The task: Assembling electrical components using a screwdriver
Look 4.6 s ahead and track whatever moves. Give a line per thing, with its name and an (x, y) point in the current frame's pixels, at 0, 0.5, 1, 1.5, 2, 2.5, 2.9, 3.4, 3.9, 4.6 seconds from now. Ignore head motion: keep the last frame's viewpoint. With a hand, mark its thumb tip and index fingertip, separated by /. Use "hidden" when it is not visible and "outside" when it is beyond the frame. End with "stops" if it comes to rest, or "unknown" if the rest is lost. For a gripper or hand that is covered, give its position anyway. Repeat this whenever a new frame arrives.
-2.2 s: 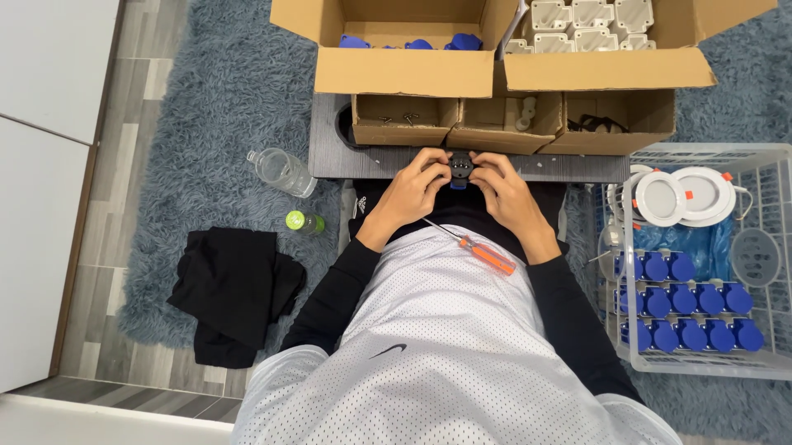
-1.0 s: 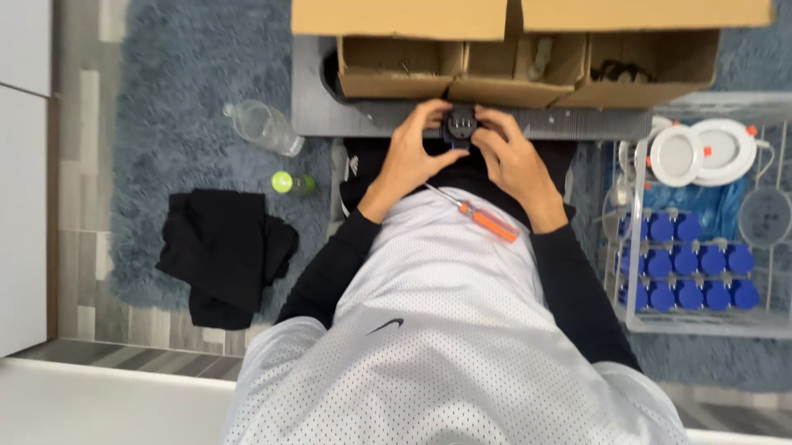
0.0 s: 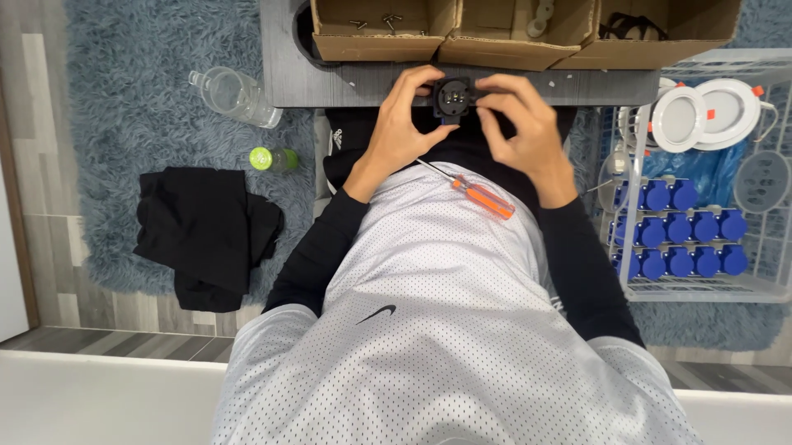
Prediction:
blue socket cover with black insert: (453, 99) (435, 102) (432, 112) (433, 112) (428, 108) (422, 113) (429, 127) (430, 132) (450, 138) (455, 134)
white square socket housing: hidden hidden hidden hidden outside (548, 77) (473, 113) (480, 118) (473, 128) (479, 128)
left hand: (452, 127)/(441, 75) (442, 129)/(422, 75) (433, 144)/(419, 85) (435, 144)/(421, 86) (431, 140)/(412, 81) (438, 146)/(409, 81) (446, 157)/(423, 94) (451, 167)/(424, 100) (465, 164)/(452, 114) (465, 162)/(458, 111)
right hand: (483, 111)/(482, 104) outside outside outside outside (595, 61)/(566, 19) (474, 136)/(483, 66) (449, 145)/(476, 76) (442, 139)/(473, 90) (441, 143)/(472, 93)

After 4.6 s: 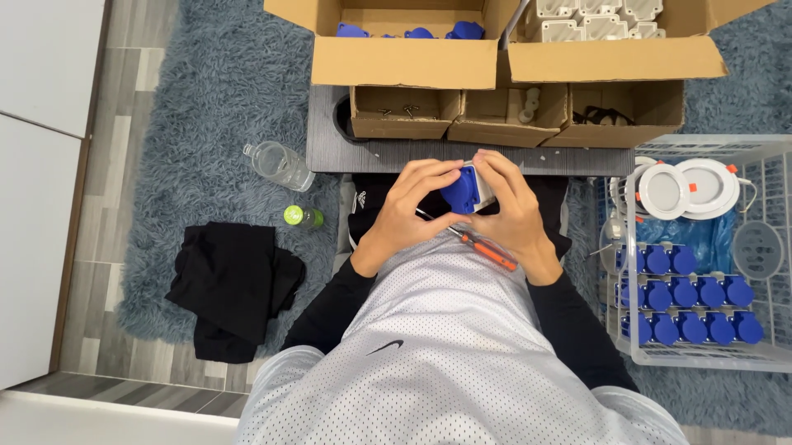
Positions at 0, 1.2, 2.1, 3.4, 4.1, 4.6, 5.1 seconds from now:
blue socket cover with black insert: (460, 190) (404, 189) (408, 181) (406, 177) (411, 180) (420, 185) (441, 201)
white square socket housing: (480, 185) (417, 168) (419, 160) (423, 164) (423, 165) (429, 166) (437, 175)
small white round plug: hidden hidden hidden (487, 136) (443, 174) (454, 176) hidden
left hand: (469, 213)/(462, 171) (423, 196)/(414, 151) (422, 185)/(405, 148) (416, 170)/(410, 153) (423, 174)/(411, 153) (435, 185)/(419, 153) (464, 213)/(427, 160)
right hand: (449, 199)/(474, 158) (476, 131)/(496, 116) (462, 108)/(480, 119) (489, 145)/(487, 126) (451, 184)/(445, 177) (455, 183)/(455, 175) (469, 174)/(463, 181)

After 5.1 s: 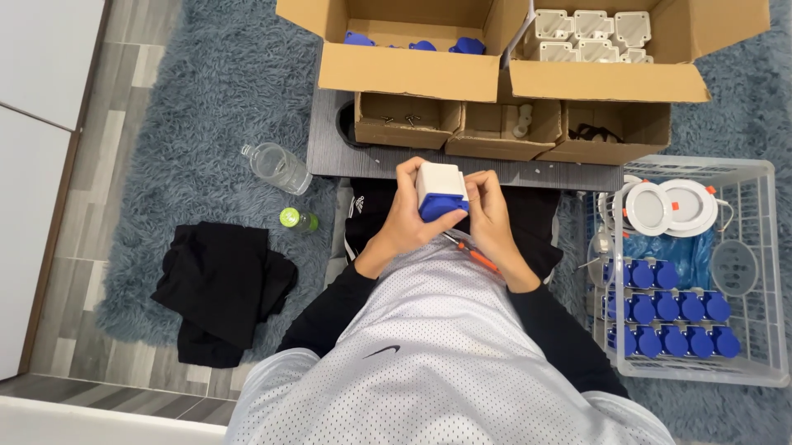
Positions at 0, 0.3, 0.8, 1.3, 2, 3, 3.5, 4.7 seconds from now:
blue socket cover with black insert: (443, 206) (431, 189) (439, 171) (445, 164) (447, 164) (454, 168) stops
orange-handled screwdriver: (474, 255) (474, 255) (473, 252) (570, 206) (470, 119) (549, 104) (566, 104) (557, 119)
small metal screw: hidden hidden hidden hidden hidden (413, 101) (414, 99) (406, 126)
left hand: (465, 219)/(430, 166) (451, 191)/(426, 148) (451, 191)/(438, 151) (458, 184)/(440, 149) (464, 189)/(436, 149) (418, 111)/(414, 94) (407, 107)/(413, 95) (395, 130)/(397, 131)
right hand: (470, 182)/(463, 188) (460, 204)/(458, 196) (484, 269)/(481, 253) (609, 196)/(635, 184) (478, 125)/(500, 104) (584, 99)/(615, 85) (611, 98)/(644, 81) (592, 113)/(634, 87)

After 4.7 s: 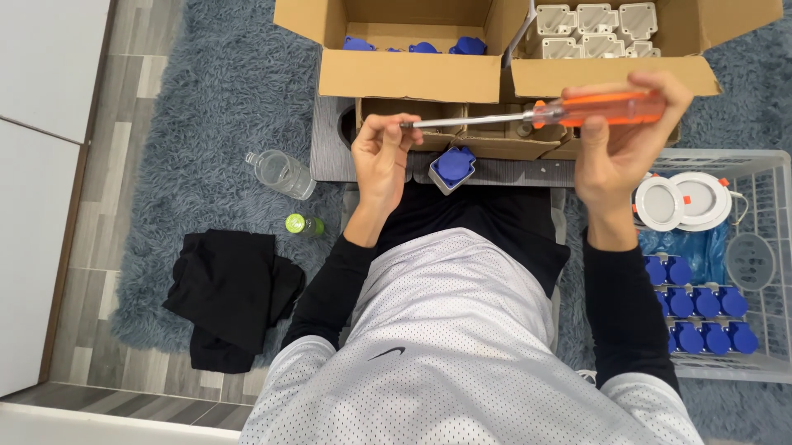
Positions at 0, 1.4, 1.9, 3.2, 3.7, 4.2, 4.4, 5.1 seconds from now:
orange-handled screwdriver: (557, 112) (520, 106) (509, 100) (498, 105) (499, 102) (490, 113) (496, 100) (501, 106)
small metal screw: (406, 125) (471, 157) (473, 159) (469, 167) stops
left hand: (395, 128)/(397, 129) (460, 183)/(458, 155) stops
right hand: (592, 106)/(635, 77) (528, 94)/(554, 44) (484, 94)/(516, 35) (513, 116)/(499, 38) (467, 100)/(494, 42) (495, 128)/(482, 61) (471, 101)/(485, 47) (480, 113)/(497, 53)

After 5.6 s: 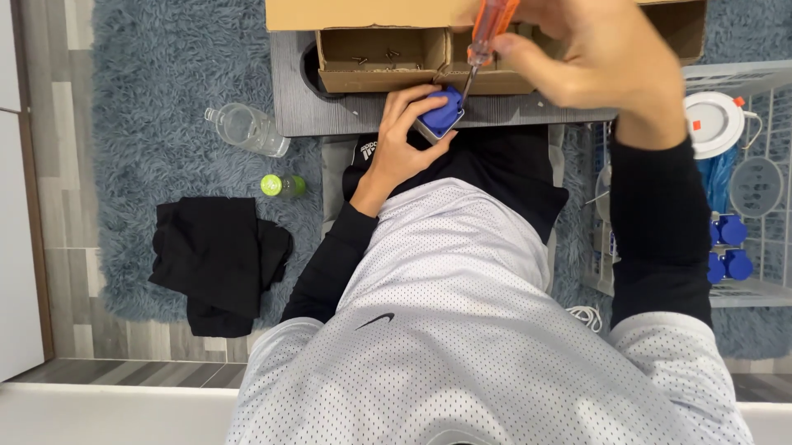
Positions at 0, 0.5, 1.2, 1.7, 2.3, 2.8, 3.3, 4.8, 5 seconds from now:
orange-handled screwdriver: (483, 43) (486, 41) (490, 37) (487, 52) (496, 42) (460, 44) (460, 52) (558, 28) (568, 29)
left hand: (452, 133)/(445, 99) (450, 132)/(444, 97) (450, 135)/(444, 101) (451, 135)/(443, 101) (460, 147)/(444, 100) (441, 135)/(435, 102) (450, 128)/(434, 95) (392, 65)/(395, 50) (394, 72)/(399, 60)

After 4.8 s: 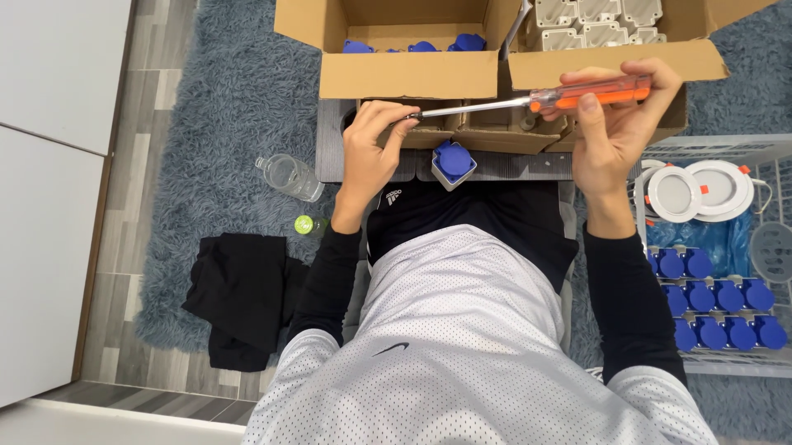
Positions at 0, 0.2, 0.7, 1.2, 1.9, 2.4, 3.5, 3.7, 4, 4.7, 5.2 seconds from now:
orange-handled screwdriver: (551, 99) (558, 100) (576, 104) (534, 103) (506, 103) (501, 108) (490, 103) stops
small metal screw: (413, 115) (416, 122) (450, 157) (470, 154) (464, 158) stops
left hand: (414, 124)/(417, 112) (415, 129)/(420, 120) (453, 167)/(455, 144) (463, 183)/(458, 148) (466, 188)/(452, 157) stops
right hand: (585, 94)/(628, 71) (591, 94)/(639, 65) (596, 94)/(693, 32) (541, 92)/(573, 48) (489, 89)/(528, 45) (519, 118)/(497, 45) (474, 107)/(475, 50) (465, 86)/(484, 47) (510, 121)/(480, 49) (455, 103)/(470, 49) (470, 112)/(473, 59)

